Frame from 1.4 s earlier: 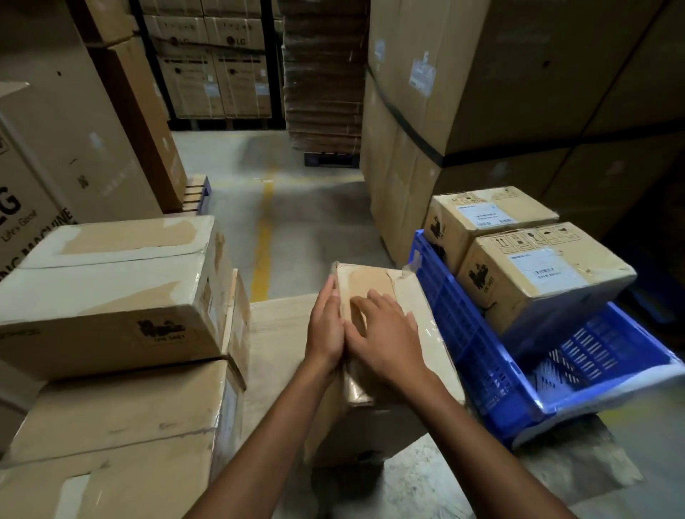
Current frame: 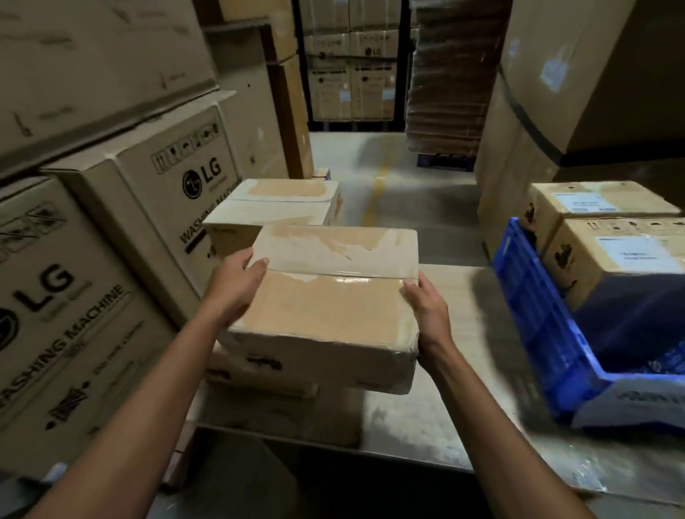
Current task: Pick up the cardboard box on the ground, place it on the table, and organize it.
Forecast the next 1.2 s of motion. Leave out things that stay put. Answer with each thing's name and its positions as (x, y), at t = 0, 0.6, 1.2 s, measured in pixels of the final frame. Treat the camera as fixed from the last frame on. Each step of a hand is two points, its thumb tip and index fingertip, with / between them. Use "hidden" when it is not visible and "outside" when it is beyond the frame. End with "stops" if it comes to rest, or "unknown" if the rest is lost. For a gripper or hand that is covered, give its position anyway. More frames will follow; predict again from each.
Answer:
taped cardboard box with torn brown patches: (326, 304) (233, 292) (231, 283)
left hand: (265, 255)/(250, 246) (185, 257)/(188, 257) (209, 254)/(202, 225)
right hand: (403, 282)/(398, 268) (295, 281)/(285, 271) (266, 263)/(286, 239)

